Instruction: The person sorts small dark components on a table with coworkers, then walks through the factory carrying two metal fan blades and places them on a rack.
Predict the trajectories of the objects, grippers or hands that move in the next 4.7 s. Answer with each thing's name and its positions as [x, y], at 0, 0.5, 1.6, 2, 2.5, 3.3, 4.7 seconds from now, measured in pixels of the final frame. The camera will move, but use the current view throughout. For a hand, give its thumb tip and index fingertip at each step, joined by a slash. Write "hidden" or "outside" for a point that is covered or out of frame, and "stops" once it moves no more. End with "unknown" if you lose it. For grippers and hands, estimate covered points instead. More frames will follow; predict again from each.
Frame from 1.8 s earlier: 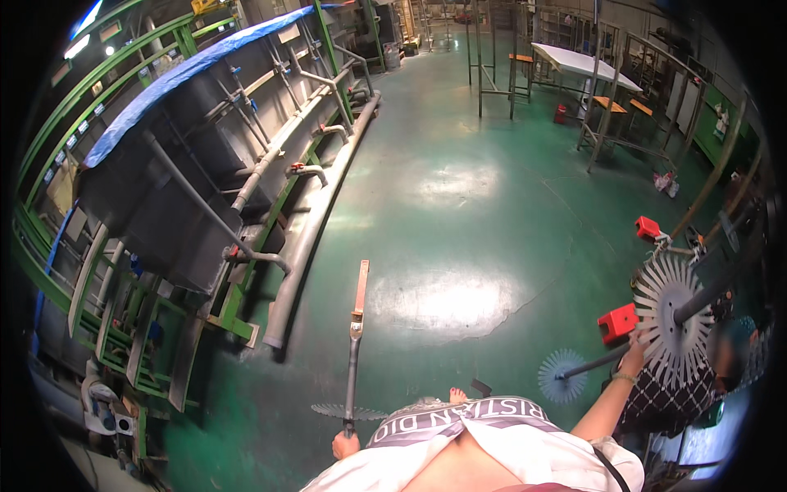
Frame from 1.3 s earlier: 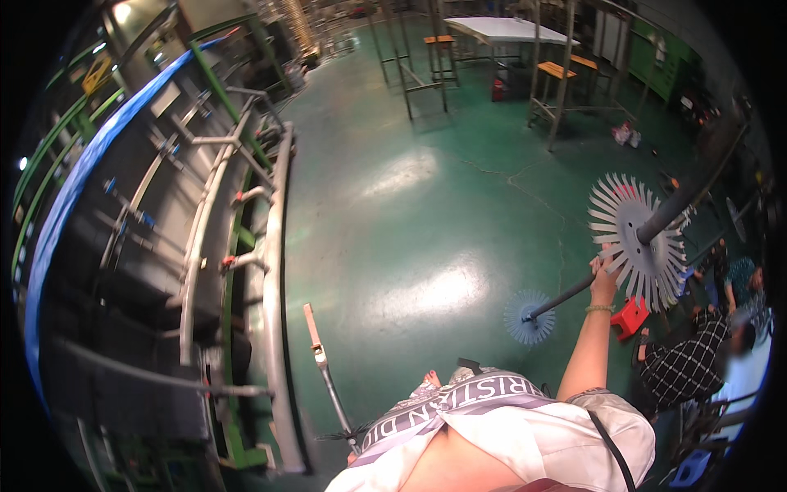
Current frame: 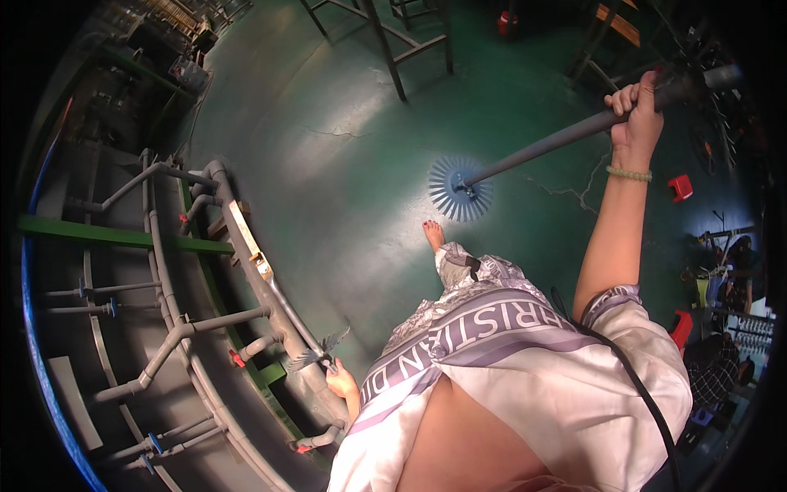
metal rod with two finned discs and copper hook: [330, 367] [302, 295] [211, 180] [206, 141] [203, 86] [207, 55] [218, 9]
metal rod with grey and blue finned discs: [621, 116] [471, 16] outside outside outside outside outside
left hand: [338, 359]/[337, 367] [305, 287]/[305, 295] [215, 174]/[213, 182] [210, 135]/[209, 143] [206, 81]/[205, 88] [209, 53]/[207, 57] [220, 7]/[219, 10]
right hand: [651, 73]/[638, 101] outside outside outside outside outside outside

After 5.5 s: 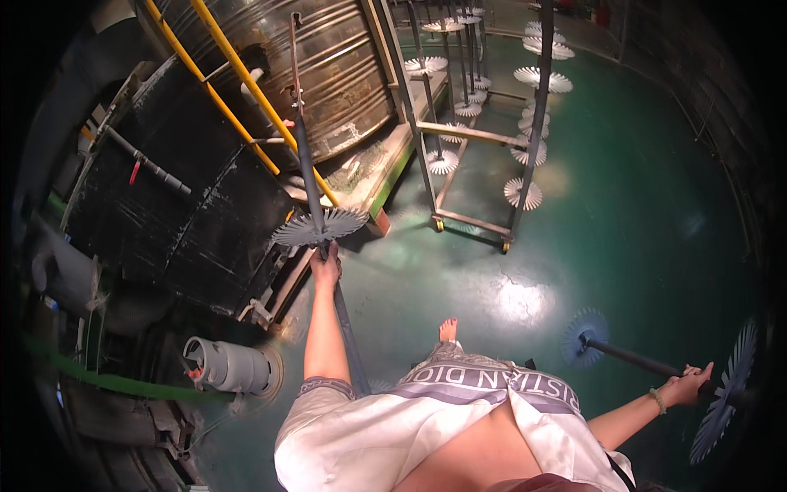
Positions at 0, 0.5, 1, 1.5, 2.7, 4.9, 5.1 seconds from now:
metal rod with two finned discs and copper hook: [325, 255] [334, 137] [346, 92] [368, 96] [402, 112] [423, 73] [411, 72]
metal rod with grey and blue finned discs: [682, 375] [676, 284] [659, 222] [632, 217] [628, 212] hidden [594, 315]
left hand: [335, 241]/[332, 254] [345, 112]/[343, 121] [357, 69]/[355, 75] [376, 71]/[376, 73] [405, 85]/[405, 89] [409, 3]/outside [355, 5]/[351, 3]
right hand: [711, 365]/[703, 366] [705, 273]/[699, 267] [688, 208]/[678, 208] [670, 204]/[670, 204] [663, 197]/[651, 198] unknown

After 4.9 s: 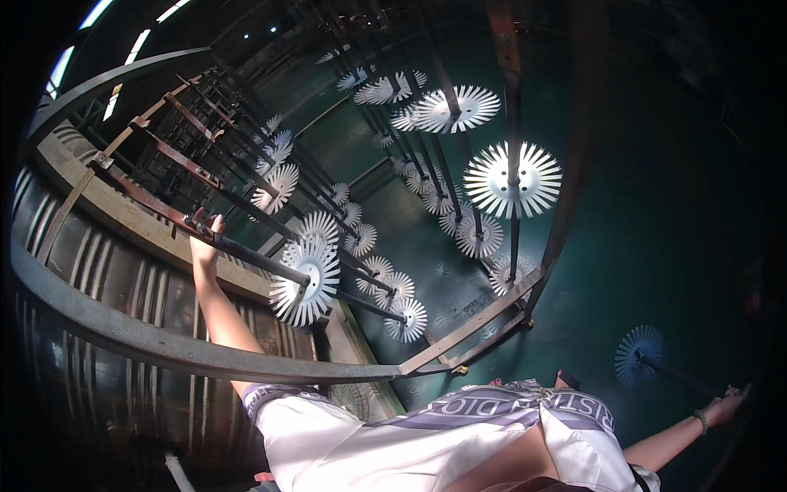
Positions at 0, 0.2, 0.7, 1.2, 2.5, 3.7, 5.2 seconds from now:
metal rod with two finned discs and copper hook: [334, 295] [324, 312] [324, 312] [324, 312] [324, 312] hidden hidden
metal rod with grey and blue finned discs: hidden [718, 391] [736, 320] [703, 222] [543, 126] [422, 91] [318, 99]
left hand: [223, 213]/[210, 204] [167, 297]/[158, 290] [434, 489]/[402, 488] [663, 233]/[662, 209] [547, 124]/[546, 132] [429, 90]/[436, 94] [324, 98]/[329, 98]

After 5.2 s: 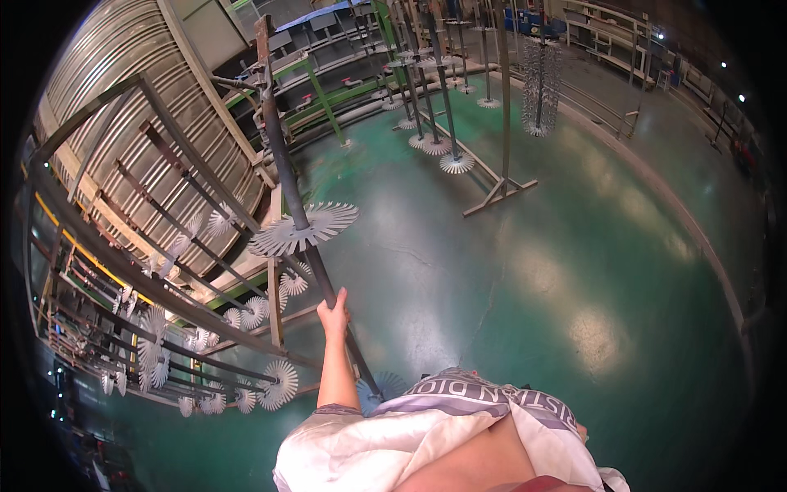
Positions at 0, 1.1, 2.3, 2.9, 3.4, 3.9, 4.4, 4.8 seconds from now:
metal rod with grey and blue finned discs: [322, 277] [330, 149] [374, 97] [388, 89] [403, 94] [403, 99] [409, 75] [409, 75]
metal rod with grey and pinkish finned discs: [425, 93] [425, 93] [423, 82] [432, 89] [433, 87] [433, 79] [433, 79] [449, 74]
left hand: [343, 288]/[341, 303] [346, 151]/[344, 161] [382, 102]/[378, 108] [394, 94]/[389, 99] [410, 101]/[406, 104] [406, 107]/[405, 109] [410, 55]/[407, 54] [442, 25]/[440, 27]
right hand: [570, 419]/[569, 421] [500, 146]/[502, 147] [405, 33]/[413, 37] [416, 37]/[421, 37] [420, 42]/[425, 37] [398, 66]/[403, 60] [469, 72]/[478, 66] [447, 49]/[461, 46]

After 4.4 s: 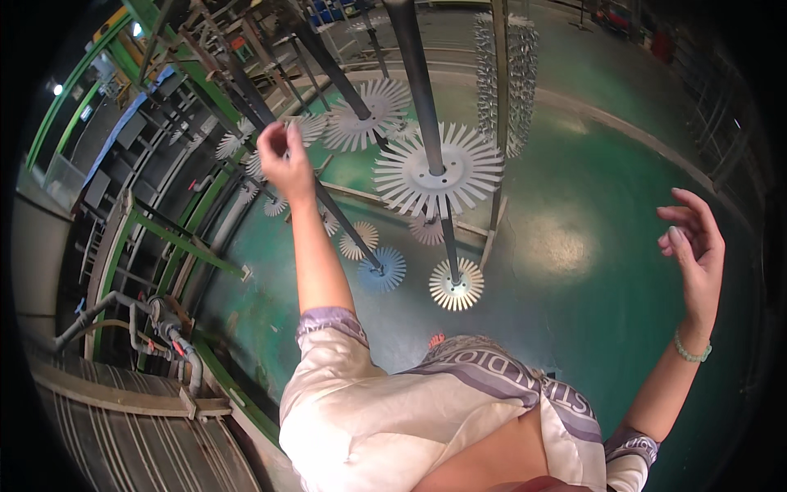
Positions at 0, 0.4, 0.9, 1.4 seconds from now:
metal rod with grey and pinkish finned discs: [382, 145] [389, 129] [398, 159] [381, 178]
metal rod with grey and cream finned discs: [445, 219] [445, 219] [476, 197] [491, 190]
left hand: [290, 130]/[280, 132] [337, 10]/[324, 19] [345, 7]/[326, 11] [344, 11]/[333, 16]
right hand: [665, 226]/[667, 188] [424, 72]/[441, 51] [414, 41]/[439, 56] [428, 42]/[444, 53]

